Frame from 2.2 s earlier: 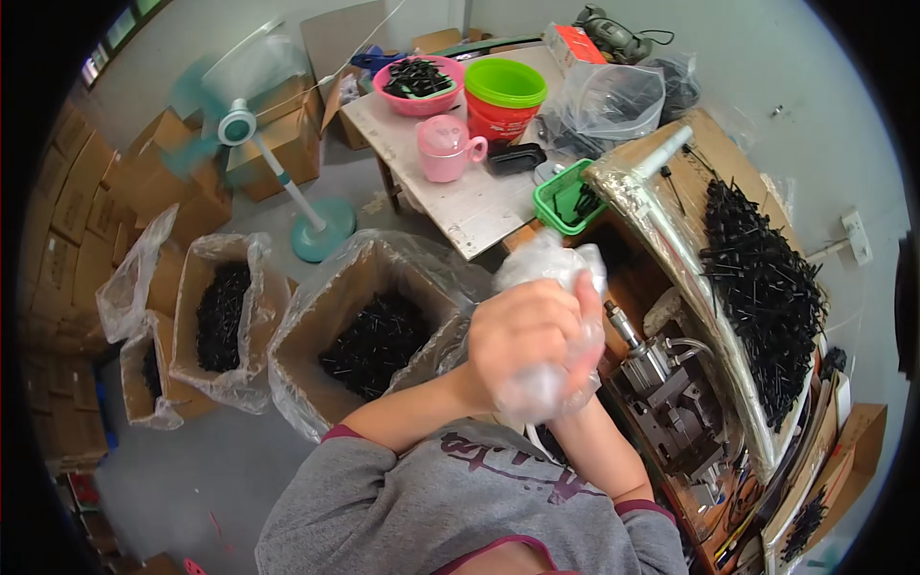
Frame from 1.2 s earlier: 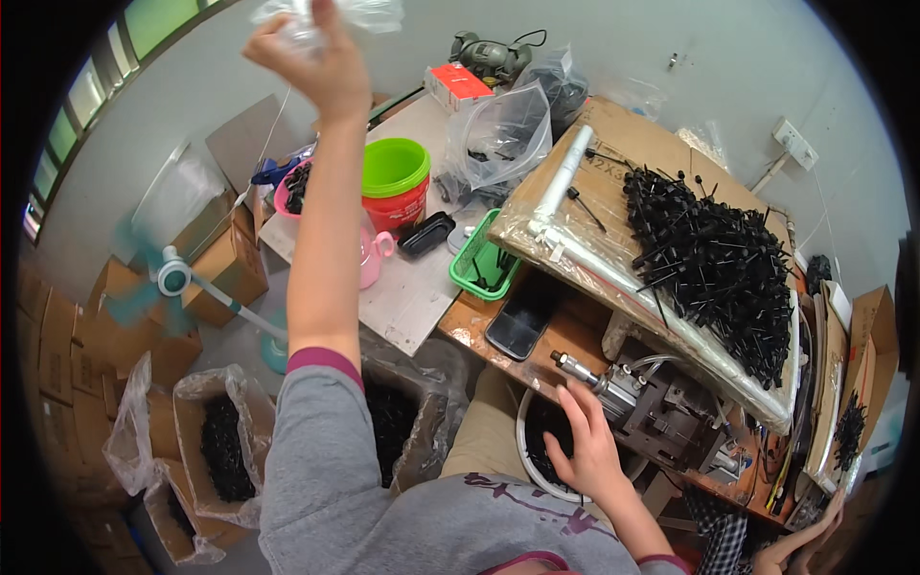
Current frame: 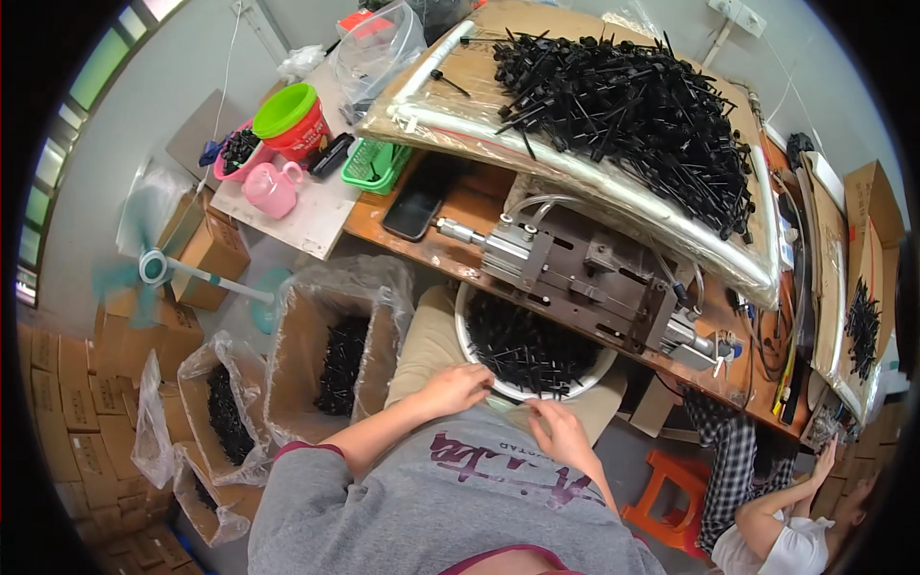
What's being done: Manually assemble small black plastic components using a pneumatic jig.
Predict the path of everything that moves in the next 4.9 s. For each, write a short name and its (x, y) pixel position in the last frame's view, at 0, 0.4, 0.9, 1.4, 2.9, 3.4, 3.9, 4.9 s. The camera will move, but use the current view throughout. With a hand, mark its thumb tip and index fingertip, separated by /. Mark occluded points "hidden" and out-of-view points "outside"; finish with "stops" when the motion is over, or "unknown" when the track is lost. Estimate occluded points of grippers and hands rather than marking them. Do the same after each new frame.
black plastic stem: hidden hidden hidden hidden (686, 288) (559, 370) (557, 367) (528, 373)
left hand: (482, 393)/(488, 382) (497, 384)/(495, 381) (496, 406)/(494, 404) (648, 215)/(648, 205) (569, 339)/(578, 325) (474, 368)/(486, 349) (460, 361)/(486, 346) (457, 364)/(469, 353)
right hand: (532, 421)/(531, 404) (540, 425)/(536, 409) (536, 426)/(535, 417) (699, 262)/(700, 248) (654, 314)/(672, 297) (534, 391)/(553, 385) (521, 391)/(542, 391) (507, 390)/(525, 385)

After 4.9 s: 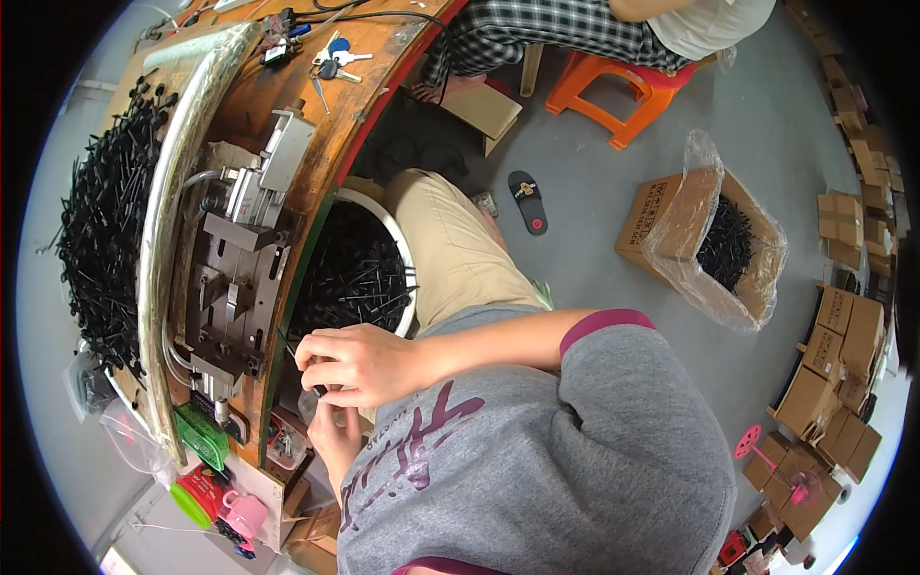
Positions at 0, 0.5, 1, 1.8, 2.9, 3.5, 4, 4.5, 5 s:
black plastic stem: (309, 379) (307, 360) (285, 298) (241, 286) hidden hidden hidden hidden hidden
black plastic stem: hidden hidden hidden (147, 224) (243, 279) hidden hidden hidden hidden
black plastic stem: hidden hidden hidden hidden (145, 174) (195, 308) (242, 286) (238, 297) hidden
black plastic stem: hidden hidden hidden hidden hidden hidden (150, 167) (121, 203) (170, 258)
left hand: (350, 397)/(336, 388) (399, 351)/(391, 344) (255, 337)/(246, 339) (153, 220)/(145, 225) (301, 307)/(279, 304) (225, 334)/(197, 320) (294, 318)/(279, 321) (284, 311)/(250, 296) (267, 333)/(244, 325)
right hand: (330, 398)/(319, 385) (331, 384)/(313, 374) (305, 322)/(282, 312) (295, 302)/(275, 302) (144, 171)/(134, 169) (161, 265)/(139, 287) (152, 171)/(141, 175) (124, 195)/(109, 206) (180, 252)/(162, 257)

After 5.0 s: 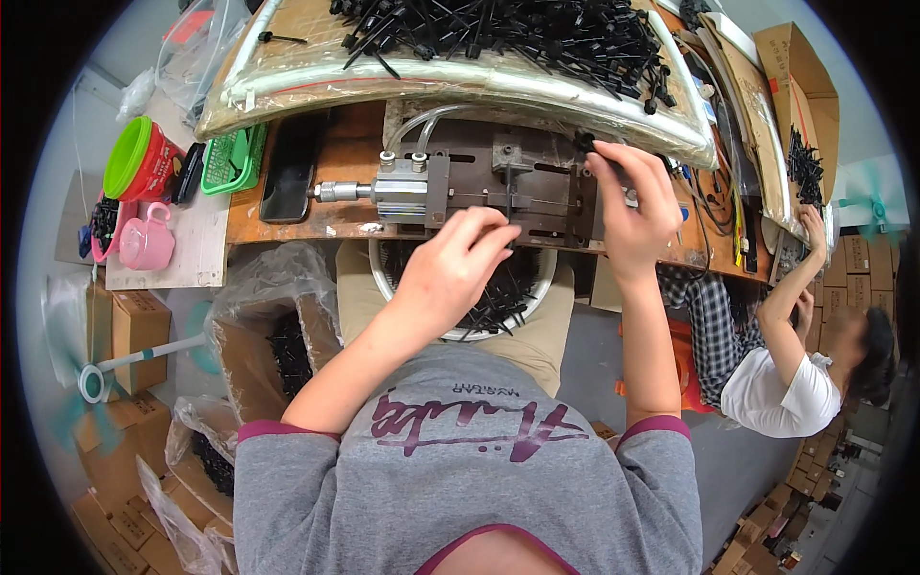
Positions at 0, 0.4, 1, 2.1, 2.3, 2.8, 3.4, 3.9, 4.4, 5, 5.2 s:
black plastic stem: (592, 148) (578, 211) (572, 219) (512, 191) (510, 190) hidden hidden hidden hidden hidden hidden
black plastic stem: hidden hidden hidden (646, 114) (605, 140) (508, 193) (506, 212) hidden hidden hidden hidden
black plastic stem: hidden hidden hidden hidden hidden hidden (457, 39) (499, 213) (507, 194) hidden hidden
black plastic stem: hidden hidden hidden hidden hidden hidden hidden hidden (636, 122) (512, 216) (509, 193)
left hand: (503, 254)/(512, 231) (498, 255)/(506, 235) (503, 265)/(506, 242) (501, 261)/(504, 242) (505, 262)/(504, 241) (470, 4)/outside (473, 3)/outside (496, 266)/(500, 241) (499, 258)/(502, 240) (510, 66)/(509, 55) (497, 57)/(486, 46)
right hand: (596, 160)/(600, 144) (583, 193)/(581, 194) (576, 201)/(563, 189) (635, 113)/(647, 101) (589, 170)/(601, 151) (508, 256)/(511, 242) (517, 159)/(533, 136) outside/(529, 4) (642, 124)/(624, 108) (518, 263)/(520, 246) (511, 258)/(509, 240)

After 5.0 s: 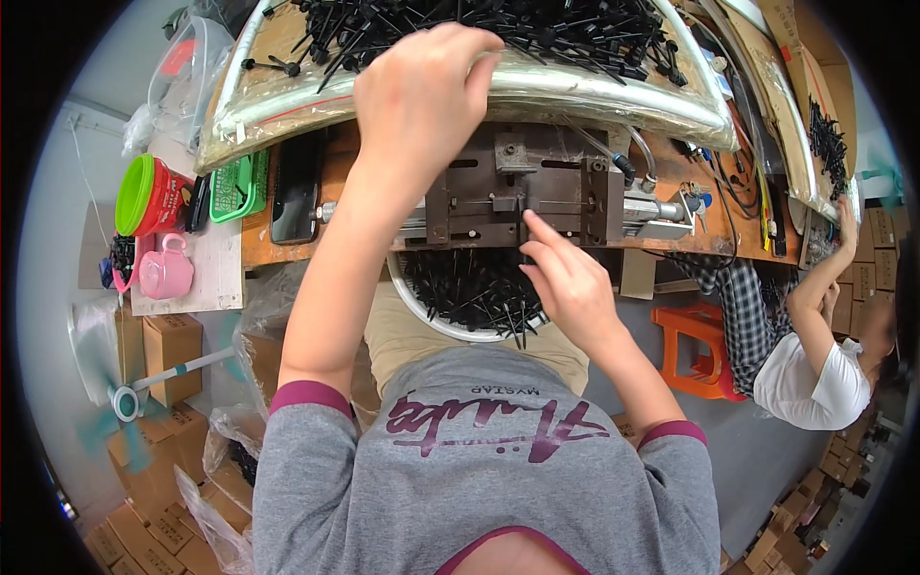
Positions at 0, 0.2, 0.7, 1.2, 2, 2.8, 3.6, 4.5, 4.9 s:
black plastic stem: (520, 220) (517, 195) (515, 223) hidden hidden hidden hidden hidden hidden
black plastic stem: hidden hidden hidden (561, 72) (515, 192) hidden hidden hidden hidden
black plastic stem: hidden hidden hidden hidden (498, 150) (518, 193) hidden hidden hidden
black plastic stem: hidden hidden hidden hidden hidden (600, 99) (514, 193) (513, 200) (514, 208)
left hand: (496, 63)/(493, 51) (486, 53)/(473, 43) (456, 50)/(453, 48) (481, 51)/(483, 39) (490, 198)/(502, 154) (511, 264)/(515, 244) (568, 47)/(568, 41) (557, 43)/(548, 45) (522, 67)/(520, 37)
right hand: (532, 267)/(532, 250) (525, 262)/(521, 244) (538, 161)/(550, 137) (538, 85)/(555, 61) (519, 258)/(520, 242) (587, 126)/(599, 103) (521, 260)/(521, 239) (507, 267)/(521, 250) (512, 238)/(534, 214)

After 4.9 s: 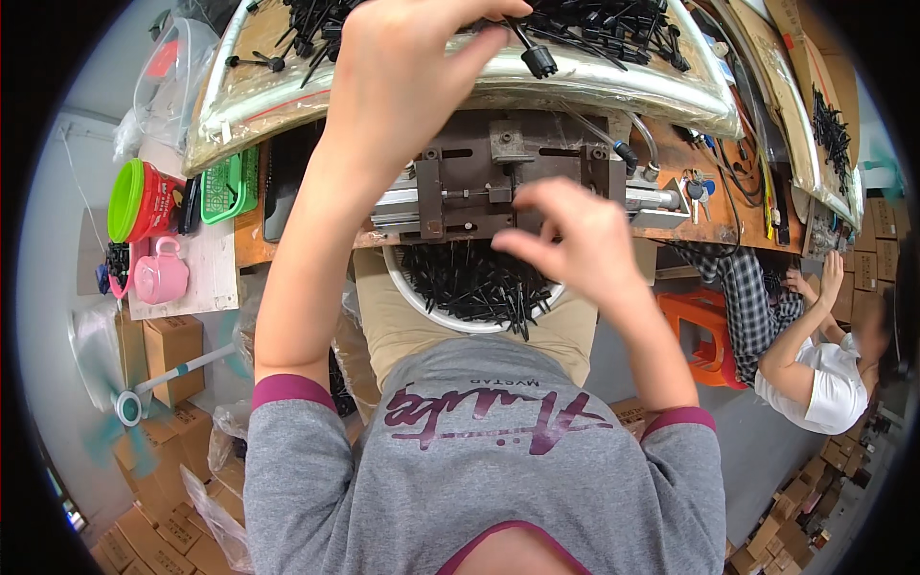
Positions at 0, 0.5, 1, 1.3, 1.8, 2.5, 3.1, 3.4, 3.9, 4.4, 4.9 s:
black plastic stem: (530, 50) (511, 189) (522, 179) hidden hidden hidden hidden hidden hidden hidden hidden
black plastic stem: hidden hidden (660, 17) (559, 178) (523, 192) (516, 186) hidden hidden hidden hidden hidden
black plastic stem: hidden hidden (665, 15) (581, 139) (638, 172) (605, 211) (531, 225) (514, 188) hidden hidden hidden
black plastic stem: hidden hidden (671, 15) (591, 130) (676, 179) (639, 230) (569, 252) (621, 210) (549, 240) (515, 185) hidden
left hand: (520, 51)/(518, 19) (508, 256)/(513, 231) (516, 255)/(520, 231) (544, 217)/(541, 156) (516, 260)/(518, 242) (521, 254)/(513, 237) (535, 265)/(532, 238) (514, 257)/(515, 236) (496, 66)/(487, 50) (452, 4)/(439, 6) (526, 154)/(498, 136)
right hand: (511, 229)/(534, 204) (587, 50)/(590, 35) (631, 26)/(624, 24) (580, 138)/(559, 142) (608, 169)/(607, 154) (585, 207)/(590, 188) (567, 230)/(557, 196) (585, 212)/(603, 152) (541, 253)/(551, 232) (515, 249)/(524, 229) outside

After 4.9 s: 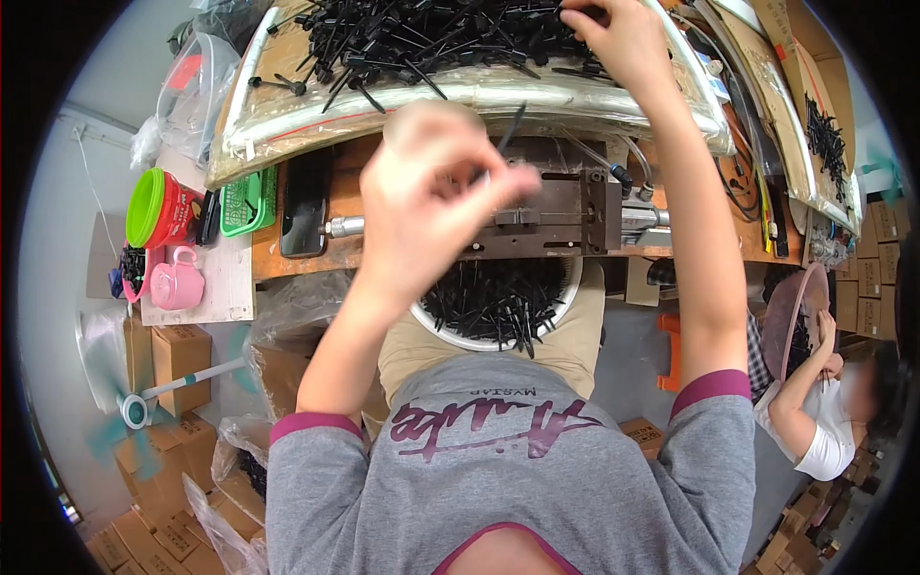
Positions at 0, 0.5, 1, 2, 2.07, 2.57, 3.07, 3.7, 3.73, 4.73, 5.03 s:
black plastic stem: (503, 144) (519, 210) (515, 209) hidden hidden hidden hidden hidden hidden hidden hidden
black plastic stem: hidden (581, 86) (596, 170) hidden hidden hidden hidden hidden hidden hidden hidden
black plastic stem: hidden hidden hidden (527, 160) (525, 176) (517, 204) (510, 231) (514, 224) (512, 229) (516, 222) (518, 209)
bunch of black plastic stems: hidden hidden hidden hidden hidden (582, 36) (608, 68) (640, 120) (635, 125) (598, 230) (595, 236)
left hand: (523, 180)/(497, 164) (517, 281)/(519, 263) (515, 276)/(516, 255) (534, 193)/(538, 162) (525, 238)/(530, 210) (518, 273)/(518, 254) (514, 183)/(508, 135) (509, 272)/(514, 248) (507, 279)/(513, 255) (518, 286)/(521, 264) (514, 273)/(518, 252)
right hand: (564, 15)/outside (584, 103)/(580, 72) (578, 209)/(594, 183) (559, 132)/(576, 107) (566, 74)/(583, 53) (570, 56)/(579, 43) (573, 77)/(577, 62) (586, 118)/(589, 108) (587, 121)/(591, 108) (592, 226)/(577, 188) (585, 218)/(582, 202)

